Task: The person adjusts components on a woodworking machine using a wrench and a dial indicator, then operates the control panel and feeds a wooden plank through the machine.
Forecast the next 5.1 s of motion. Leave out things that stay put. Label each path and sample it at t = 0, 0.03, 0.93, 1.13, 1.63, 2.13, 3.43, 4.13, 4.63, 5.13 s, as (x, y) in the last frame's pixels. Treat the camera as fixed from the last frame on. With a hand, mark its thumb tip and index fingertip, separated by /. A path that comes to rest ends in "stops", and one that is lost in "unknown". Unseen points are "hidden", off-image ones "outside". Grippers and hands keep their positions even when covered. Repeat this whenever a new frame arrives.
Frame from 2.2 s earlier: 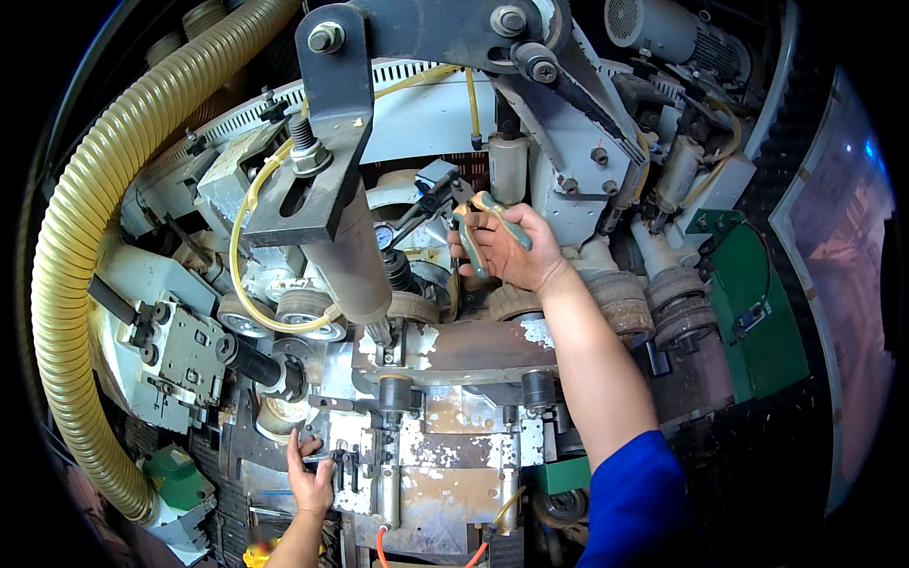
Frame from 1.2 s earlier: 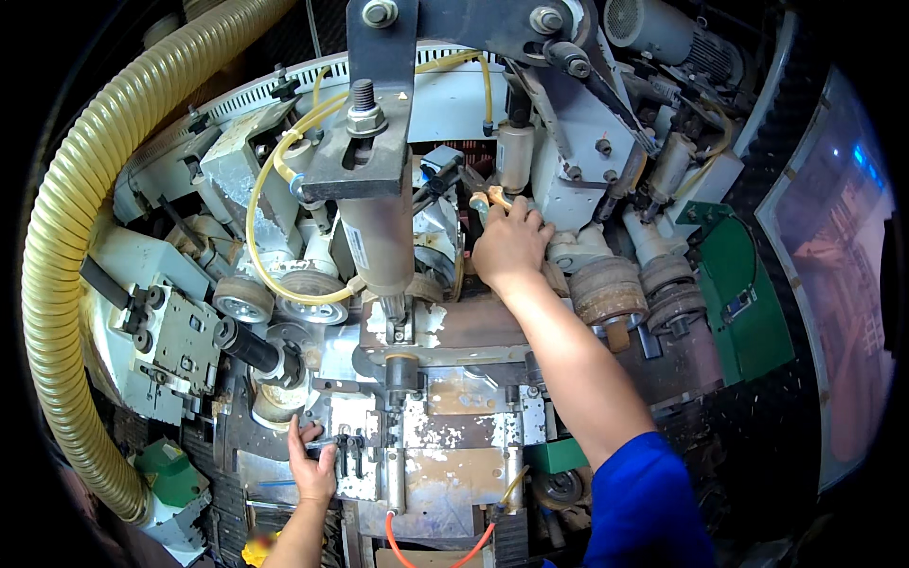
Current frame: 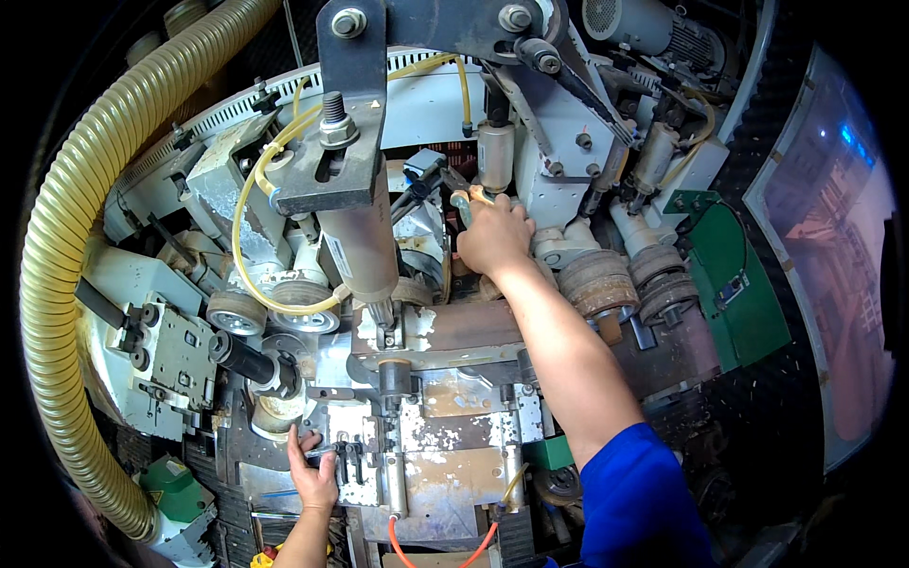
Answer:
pliers with green and orange handles: (470, 199) (470, 199) (468, 211) (478, 272) (471, 452) hidden hidden hidden hidden hidden
left hand: (330, 456)/(293, 424) (330, 456)/(293, 424) (329, 456)/(290, 425) (330, 455)/(293, 424) (371, 436)/(333, 412) (351, 434)/(306, 409) outside unknown
right hand: (476, 233)/(479, 215) (476, 233)/(478, 215) (478, 248)/(481, 213) (510, 309)/(497, 267) (517, 461)/(493, 435) (470, 419)/(448, 395) outside outside outside outside

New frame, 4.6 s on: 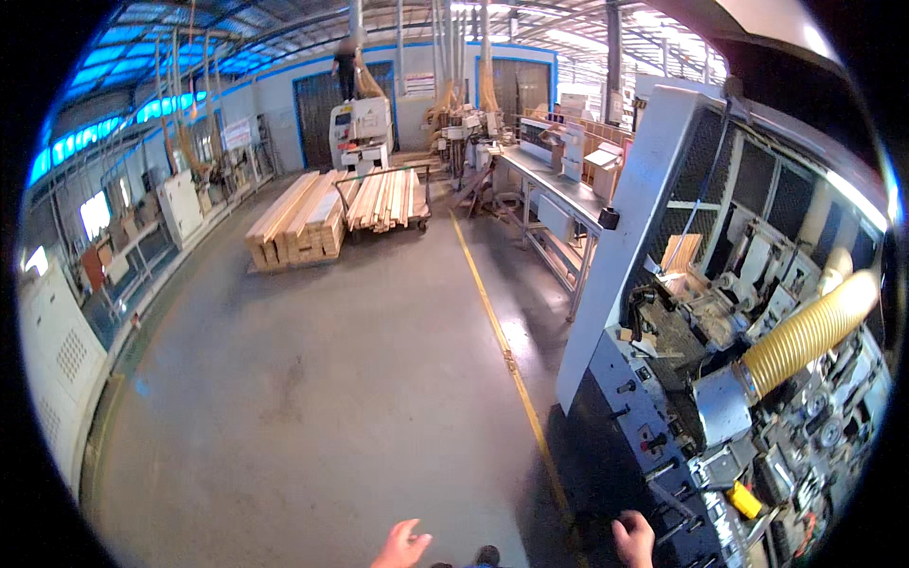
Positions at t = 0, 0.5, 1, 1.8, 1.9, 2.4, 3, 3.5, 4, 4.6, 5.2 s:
left hand: (441, 525)/(429, 509) (503, 534)/(502, 511) outside (821, 484)/(824, 472) (827, 473)/(829, 462) (861, 412)/(857, 409) unknown
right hand: (614, 518)/(619, 512) outside unknown

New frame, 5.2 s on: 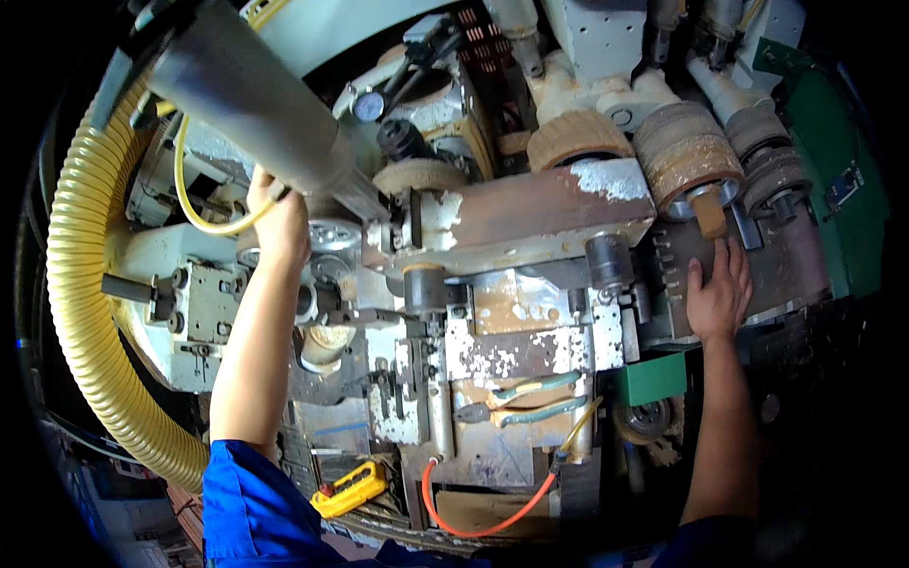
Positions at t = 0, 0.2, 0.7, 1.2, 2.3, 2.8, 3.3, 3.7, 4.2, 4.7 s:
left hand: (296, 158)/(292, 148) (303, 270)/(302, 246) (391, 382)/(356, 326) (404, 361)/(368, 297) unknown

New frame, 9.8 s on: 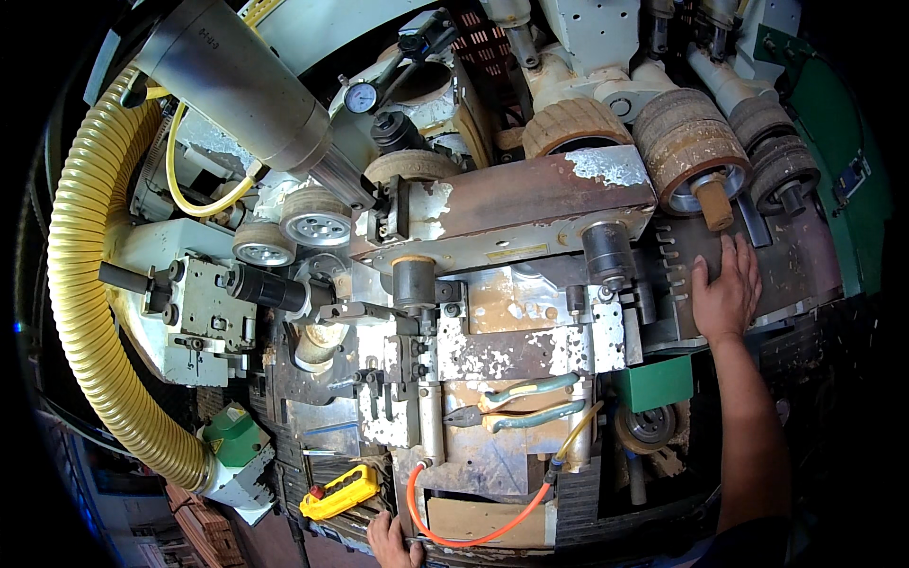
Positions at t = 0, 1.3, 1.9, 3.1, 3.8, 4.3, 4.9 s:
metal crank handle with black grip: (303, 550) (303, 550) (303, 550) (326, 532) (321, 535) (324, 539) (352, 556)
left hand: (436, 524)/(415, 503) (426, 538)/(404, 516) (430, 529)/(401, 505) (313, 518)/(309, 508) (312, 524)/(310, 514) (314, 527)/(310, 518) (327, 550)/(324, 541)

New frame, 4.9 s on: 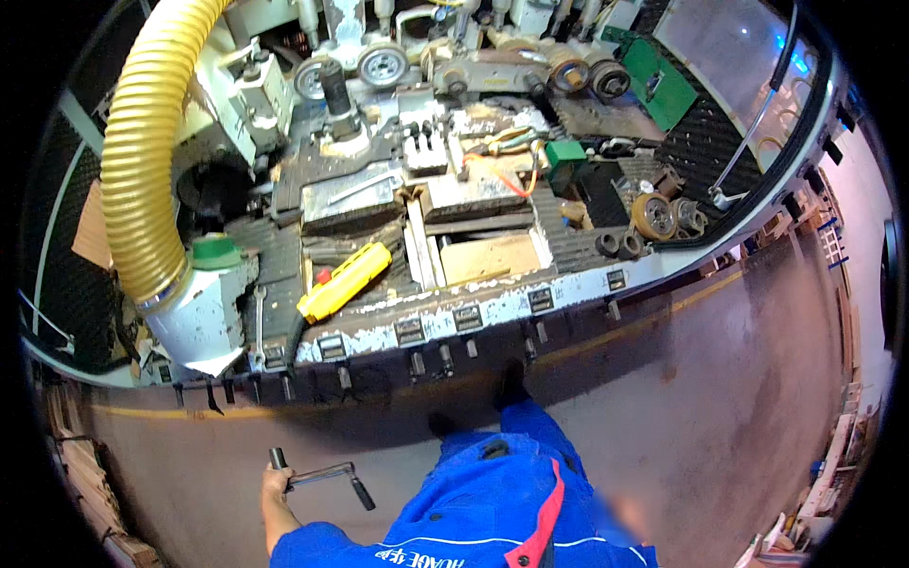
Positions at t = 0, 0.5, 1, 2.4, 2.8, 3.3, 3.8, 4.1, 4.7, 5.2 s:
metal crank handle with black grip: (321, 474) (355, 470) (508, 441) (527, 395) (523, 395) (507, 400) (512, 393) (538, 386) stops
left hand: (291, 471)/(283, 461) (314, 475)/(303, 470) (455, 423)/(442, 411) unknown
right hand: (611, 501)/(616, 496) (519, 402)/(524, 379) (551, 446)/(539, 437) (561, 386)/(559, 387) (548, 392)/(548, 383) (516, 416)/(518, 393) (531, 398)/(531, 377) (586, 367)/(580, 358) (581, 372)/(577, 361) (581, 373)/(578, 364)

